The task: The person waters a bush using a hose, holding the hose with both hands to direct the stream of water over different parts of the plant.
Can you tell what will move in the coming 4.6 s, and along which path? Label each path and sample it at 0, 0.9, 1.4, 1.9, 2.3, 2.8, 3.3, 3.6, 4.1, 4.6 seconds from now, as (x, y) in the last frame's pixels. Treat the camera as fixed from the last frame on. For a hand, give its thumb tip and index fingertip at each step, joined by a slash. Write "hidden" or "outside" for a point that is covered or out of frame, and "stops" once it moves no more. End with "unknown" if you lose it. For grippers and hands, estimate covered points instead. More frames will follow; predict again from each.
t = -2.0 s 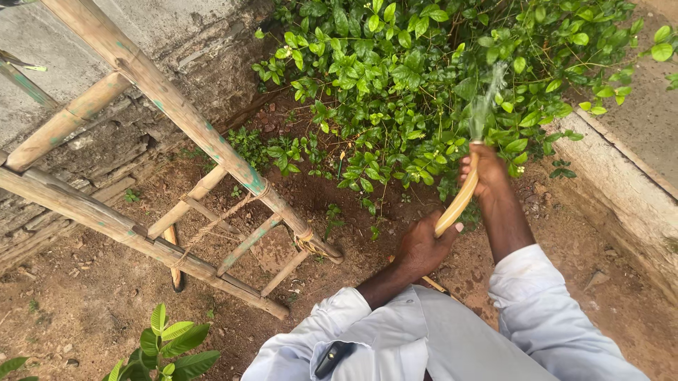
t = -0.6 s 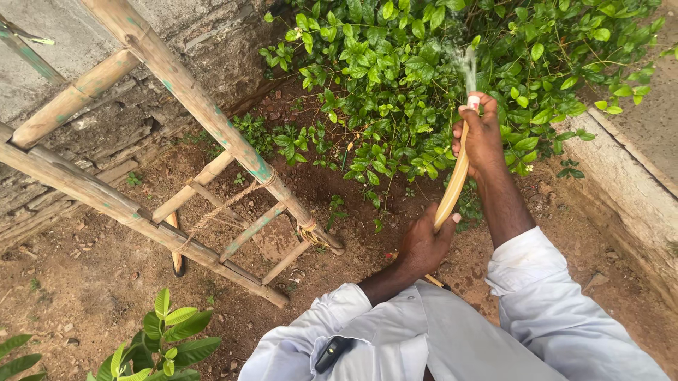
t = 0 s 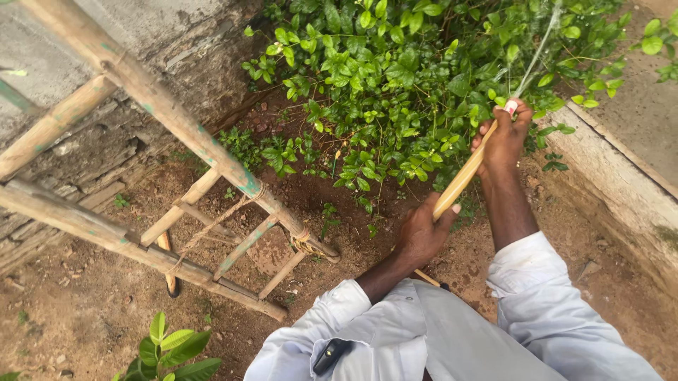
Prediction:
yellow garden hose: (467, 171) (400, 172) (407, 167) (416, 180) (398, 186) (382, 194) (385, 193) (403, 193) (433, 186) (429, 181)
left hand: (456, 208)/(445, 205) (405, 207)/(400, 215) (412, 206)/(404, 212) (425, 216)/(414, 219) (413, 221)/(400, 224) (409, 223)/(403, 228) (411, 219)/(406, 224) (428, 223)/(422, 222) (440, 228)/(431, 223) (439, 226)/(429, 234)
right hand: (499, 111)/(512, 103) (399, 110)/(408, 97) (397, 108)/(407, 89) (397, 126)/(402, 114) (367, 139)/(367, 129) (336, 172)/(334, 166) (335, 177)/(333, 168) (355, 175)/(355, 168) (407, 140)/(409, 131) (406, 122)/(410, 105)

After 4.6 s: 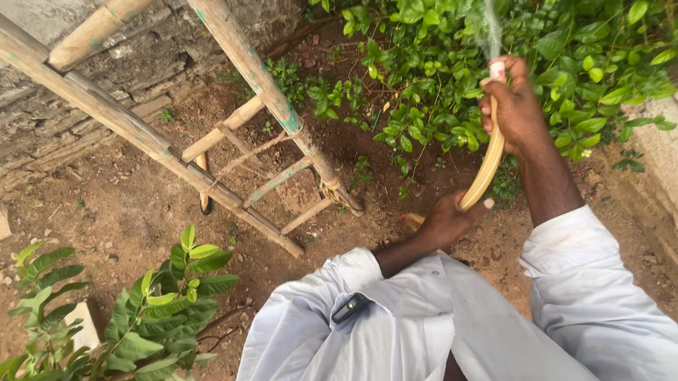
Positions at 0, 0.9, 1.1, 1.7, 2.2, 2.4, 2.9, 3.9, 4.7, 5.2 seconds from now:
yellow garden hose: (493, 156) (464, 159) (461, 162) (470, 155) (493, 159) (502, 160) (498, 161) (453, 154) (459, 156) (477, 153)
left hand: (491, 205)/(476, 212) (463, 203)/(447, 210) (469, 209)/(452, 219) (467, 201)/(452, 206) (478, 205)/(462, 206) (482, 206)/(467, 204) (477, 200)/(461, 205) (455, 200)/(442, 203) (454, 198)/(443, 201) (468, 199)/(454, 199)
right hand: (486, 84)/(496, 66) (459, 95)/(463, 87) (439, 103)/(440, 94) (475, 91)/(481, 81) (517, 93)/(529, 80) (528, 94)/(543, 81) (535, 102)/(547, 95) (449, 90)/(461, 71) (474, 92)/(490, 76) (492, 87)/(505, 72)

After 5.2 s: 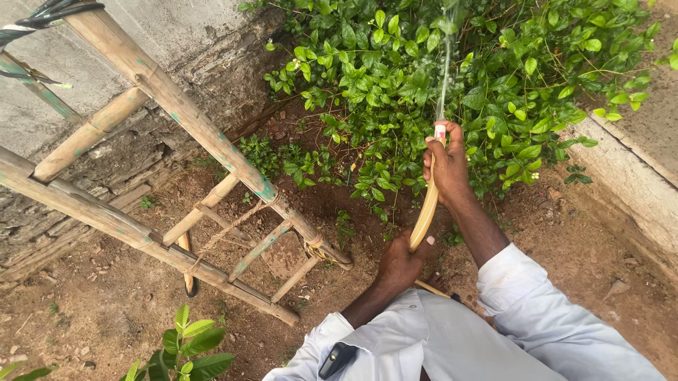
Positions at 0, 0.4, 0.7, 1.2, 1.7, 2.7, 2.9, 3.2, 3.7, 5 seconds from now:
yellow garden hose: (430, 198) (440, 196) (450, 196) (449, 193) (432, 200) (397, 204) (394, 206) (387, 209) (402, 217) (440, 199)
left hand: (432, 241)/(420, 242) (435, 235)/(423, 237) (442, 235)/(429, 238) (438, 230)/(428, 227) (424, 233)/(412, 234) (405, 242)/(396, 246) (404, 245)/(397, 250) (401, 248)/(394, 248) (402, 256)/(394, 253) (436, 243)/(424, 241)
right hand: (429, 141)/(437, 127) (456, 137)/(467, 124) (469, 137)/(482, 125) (475, 140)/(485, 132) (449, 152)/(453, 149) (385, 153)/(390, 143) (376, 159)/(381, 144) (365, 163)/(368, 149) (401, 166)/(409, 155) (440, 143)/(447, 128)

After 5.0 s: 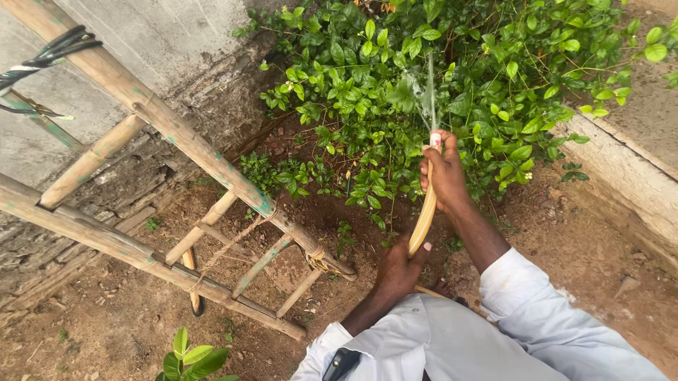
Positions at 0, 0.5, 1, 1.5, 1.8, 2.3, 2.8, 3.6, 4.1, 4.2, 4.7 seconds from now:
yellow garden hose: (429, 203) (445, 206) (441, 206) (443, 204) (449, 195) (461, 194) (447, 203) (434, 196) (431, 198) (429, 201) (408, 206)
left hand: (427, 247)/(417, 245) (437, 245)/(428, 240) (433, 246)/(420, 242) (440, 248)/(427, 244) (438, 233)/(428, 223) (454, 237)/(442, 229) (441, 238)/(429, 235) (433, 236)/(421, 230) (431, 241)/(423, 239) (432, 243)/(419, 239) (421, 248)/(411, 247)
right hand: (425, 148)/(432, 134) (460, 150)/(470, 140) (457, 152)/(467, 144) (444, 147)/(452, 133) (467, 140)/(479, 128) (470, 135)/(480, 124) (464, 152)/(470, 147) (425, 136)/(436, 119) (424, 141)/(434, 128) (418, 144)/(427, 130) (384, 159)/(387, 145)

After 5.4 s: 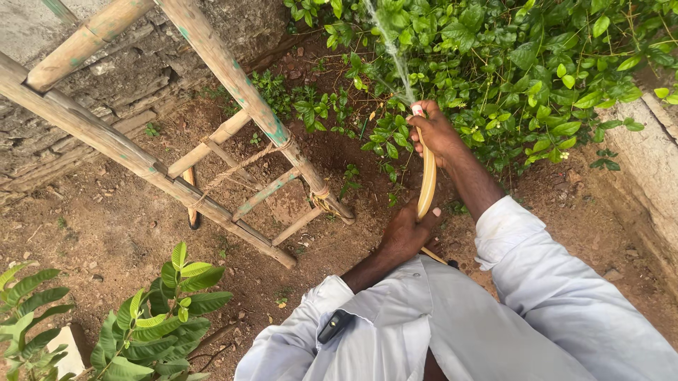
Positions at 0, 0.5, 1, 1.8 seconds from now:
yellow garden hose: (429, 169) (431, 175) (443, 169) (456, 168)
right hand: (410, 118)/(414, 108) (407, 124)/(410, 115) (436, 109)/(444, 95) (468, 104)/(481, 92)

